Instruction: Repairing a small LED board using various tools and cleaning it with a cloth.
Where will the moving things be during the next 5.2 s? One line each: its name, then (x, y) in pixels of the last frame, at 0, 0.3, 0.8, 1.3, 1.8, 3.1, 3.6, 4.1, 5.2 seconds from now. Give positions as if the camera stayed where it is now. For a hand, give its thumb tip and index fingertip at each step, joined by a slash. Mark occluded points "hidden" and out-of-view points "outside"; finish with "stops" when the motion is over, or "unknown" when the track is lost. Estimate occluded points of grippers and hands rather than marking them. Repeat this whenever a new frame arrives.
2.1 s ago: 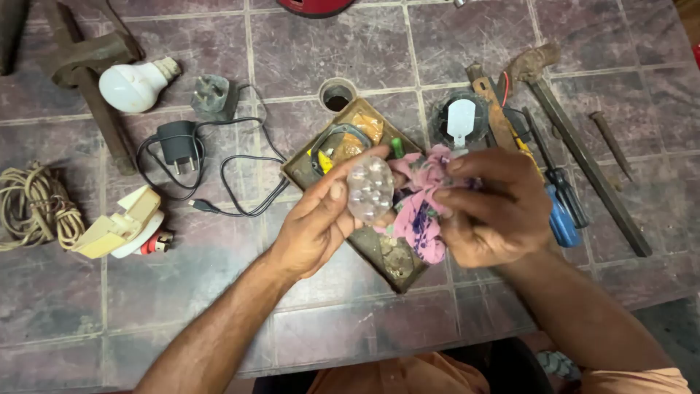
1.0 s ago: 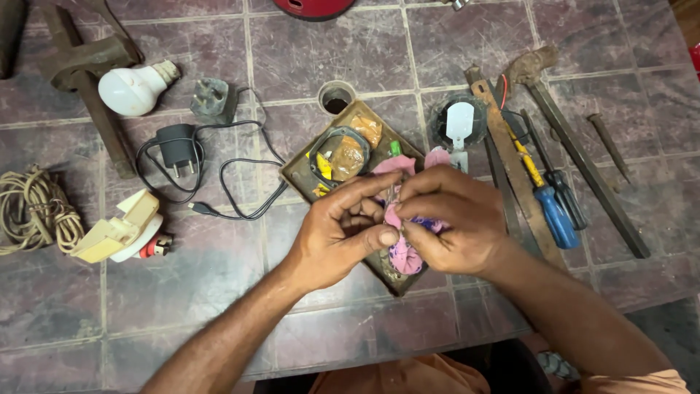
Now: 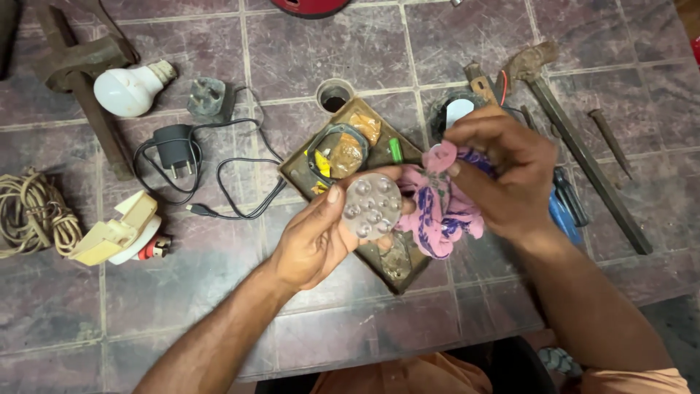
clear round LED lens plate: (372, 206) (375, 207) (391, 206) (378, 201) (392, 205) (395, 209) (390, 199) (392, 204) (373, 200)
pink patterned cloth: (440, 206) (431, 208) (414, 217) (406, 226) (411, 218) (417, 226) (432, 208) (420, 210) (427, 213)
left hand: (334, 185)/(393, 174) (340, 185)/(394, 173) (387, 228)/(395, 174) (358, 199)/(388, 164) (390, 234)/(395, 176) (390, 234)/(397, 173) (369, 215)/(390, 160) (389, 234)/(392, 171) (340, 193)/(386, 162)
right hand: (451, 156)/(453, 138) (435, 180)/(435, 168) (403, 193)/(406, 182) (394, 204)/(391, 189) (404, 196)/(410, 193) (405, 195)/(412, 191) (431, 160)/(440, 149) (407, 182)/(408, 163) (443, 189)/(444, 179)

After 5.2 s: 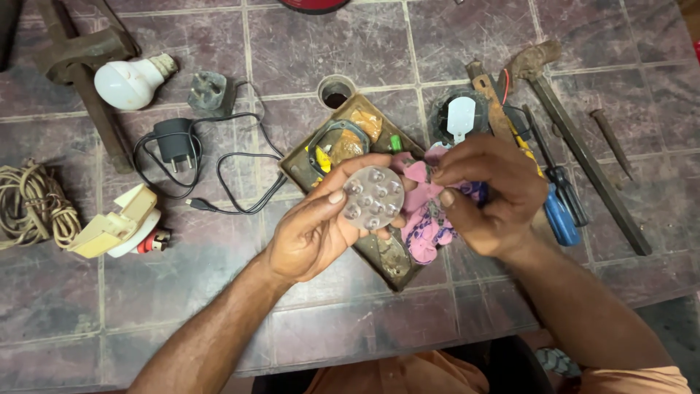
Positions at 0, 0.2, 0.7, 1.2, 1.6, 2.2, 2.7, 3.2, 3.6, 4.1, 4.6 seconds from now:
clear round LED lens plate: (373, 197) (374, 198) (377, 197) (378, 197) (391, 209) (373, 194) (372, 199) (364, 184) (372, 181) (336, 156) (333, 157)
pink patterned cloth: (427, 210) (426, 211) (420, 208) (416, 209) (405, 207) (406, 223) (403, 226) (431, 196) (430, 187) (382, 187) (402, 200)
left hand: (340, 189)/(386, 159) (343, 191)/(389, 160) (347, 197)/(388, 160) (352, 199)/(387, 159) (399, 238)/(386, 173) (344, 195)/(377, 155) (336, 183)/(384, 162) (331, 188)/(367, 138) (359, 200)/(366, 141) (342, 183)/(314, 124) (329, 179)/(313, 122)
right hand: (443, 187)/(444, 177) (436, 191)/(442, 180) (424, 187)/(439, 182) (424, 190)/(440, 185) (400, 194)/(401, 185) (401, 206)/(393, 192) (411, 217)/(400, 203) (432, 194)/(448, 171) (457, 160)/(469, 146) (369, 234)/(375, 212) (577, 80)/(572, 89)

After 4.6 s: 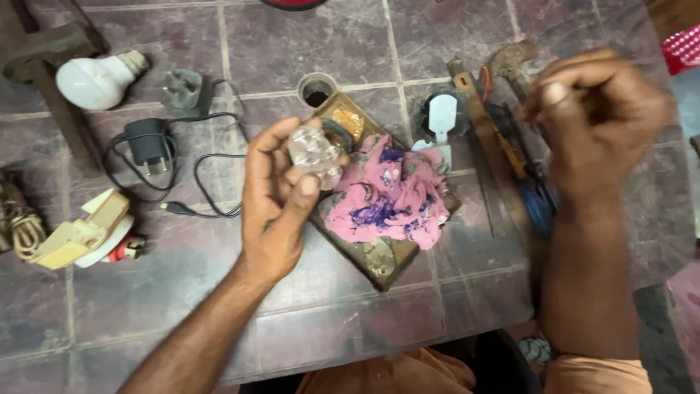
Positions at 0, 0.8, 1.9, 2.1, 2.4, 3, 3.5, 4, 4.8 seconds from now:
clear round LED lens plate: (315, 158) (308, 160) (318, 159) (321, 161) (324, 163) (327, 166) (331, 168) (339, 174) (335, 172)
pink patterned cloth: (387, 197) (387, 197) (421, 223) (405, 233) (402, 232) (492, 199) (519, 185) (509, 173) (445, 173)
green-handled screwdriver: (376, 141) (376, 141) (376, 141) (376, 141) (382, 158) (527, 123) (653, 91) (667, 98) (464, 121)
left hand: (312, 181)/(293, 122) (296, 175)/(290, 122) (303, 171)/(304, 120) (306, 176)/(307, 122) (311, 179)/(313, 127) (314, 180)/(313, 127) (315, 180)/(319, 128) (323, 188)/(334, 135) (319, 186)/(328, 132)
right hand: (554, 79)/(550, 88) (402, 216)/(390, 171) (411, 158)/(411, 162) (370, 191)/(389, 159) (385, 177)/(401, 169) (524, 154)/(510, 147) (635, 116)/(609, 103) (675, 97)/(657, 100) (462, 118)/(475, 92)

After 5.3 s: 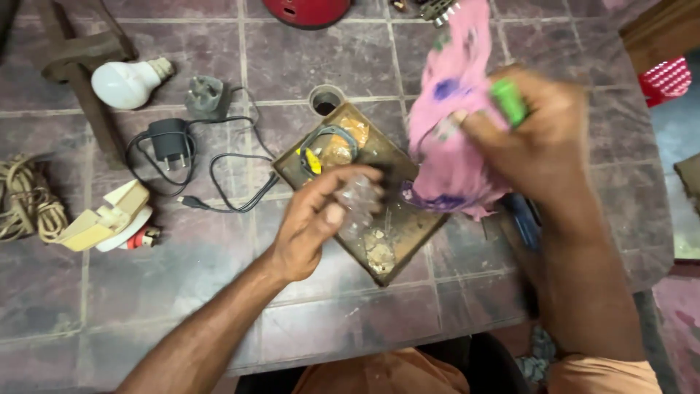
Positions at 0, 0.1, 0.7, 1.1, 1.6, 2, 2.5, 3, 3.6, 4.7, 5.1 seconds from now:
clear round LED lens plate: (357, 202) (380, 231) (391, 205) (359, 185) (363, 176) (364, 177) (365, 187) (358, 182) stops
pink patterned cloth: (454, 126) (403, 131) (436, 107) (557, 145) (499, 167) stops
green-handled screwdriver: (506, 103) (444, 144) (498, 137) (672, 122) (568, 142) (497, 155) (492, 145) (479, 168) (457, 196) (458, 184) (450, 195)
left hand: (336, 210)/(372, 175) (358, 224)/(405, 197) (388, 211)/(405, 176) (338, 178)/(368, 153) (340, 177)/(362, 136) (342, 173)/(360, 139) (375, 221)/(362, 151) (371, 213)/(357, 151) stops
right hand: (459, 104)/(471, 100) (422, 139)/(426, 132) (467, 120)/(481, 108) (571, 151)/(601, 109) (596, 97)/(563, 98) (445, 151)/(441, 144) (448, 160)/(431, 159) (412, 180)/(421, 169) (405, 184)/(402, 181) (408, 179)/(407, 177) (404, 183)/(403, 181)

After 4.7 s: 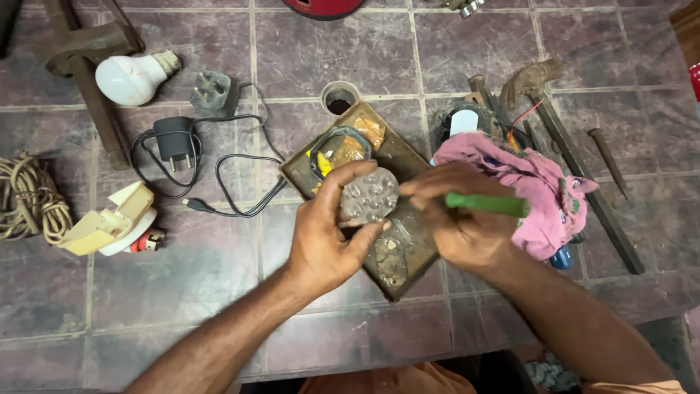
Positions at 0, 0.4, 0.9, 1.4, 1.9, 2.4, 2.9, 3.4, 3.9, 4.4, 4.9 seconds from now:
clear round LED lens plate: (369, 195) (367, 195) (369, 196) (370, 195) (369, 193) (372, 198) (372, 199) (363, 193) (368, 237) (370, 250) (368, 251)
pink patterned cloth: (530, 188) (530, 188) (530, 188) (530, 188) (530, 188) (530, 188) (507, 205) (512, 206) (445, 232) (441, 241) (475, 243)
green-handled screwdriver: (477, 202) (467, 213) (464, 233) (466, 221) (625, 199) (573, 84) (521, 138) (637, 165) (566, 228) (521, 229) (578, 203)
left hand: (381, 223)/(367, 165) (381, 223)/(365, 163) (381, 223)/(369, 165) (383, 224)/(371, 164) (382, 224)/(366, 162) (386, 227)/(369, 166) (388, 229)/(370, 166) (373, 226)/(365, 161) (407, 242)/(403, 217) (403, 245)/(401, 233) (363, 203)/(383, 188)
right hand: (421, 193)/(420, 192) (417, 197)/(415, 196) (404, 211)/(409, 209) (403, 208)/(410, 206) (535, 151)/(530, 158) (515, 125)/(511, 113) (497, 143)/(492, 131) (550, 145)/(540, 148) (499, 249)/(475, 249) (426, 256)/(422, 237) (463, 229)/(459, 226)

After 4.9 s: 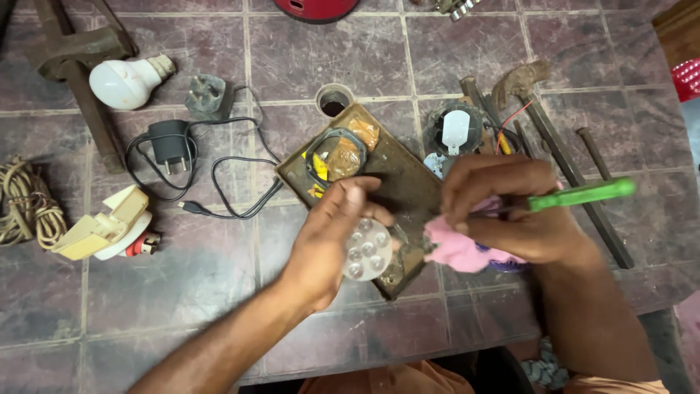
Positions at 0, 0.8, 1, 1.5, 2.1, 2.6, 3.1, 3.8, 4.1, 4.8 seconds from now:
clear round LED lens plate: (365, 250) (368, 215) (368, 214) (378, 213) (367, 205) (377, 217) (379, 215) (369, 207) (368, 205) (360, 197)
pink patterned cloth: (470, 239) (496, 195) (498, 194) (510, 196) (502, 195) (503, 199) (505, 196) (414, 228) (499, 201) (503, 196)
green-handled screwdriver: (569, 198) (461, 261) (459, 265) (473, 233) (465, 270) (463, 231) (468, 263) (511, 245) (447, 265) (465, 263)
left hand: (360, 202)/(379, 187) (372, 210)/(381, 175) (373, 209)/(383, 176) (360, 204)/(389, 171) (345, 192)/(374, 161) (367, 210)/(391, 173) (361, 203)/(384, 168) (348, 195)/(375, 161) (348, 194)/(372, 159) (332, 186)/(359, 151)
right hand: (458, 227)/(454, 223) (401, 217)/(401, 215) (404, 224)/(400, 223) (396, 213)/(403, 206) (403, 227)/(408, 225) (399, 216)/(401, 214) (400, 217)/(401, 218) (424, 219)/(428, 219) (399, 230)/(399, 217) (401, 218)/(404, 217)

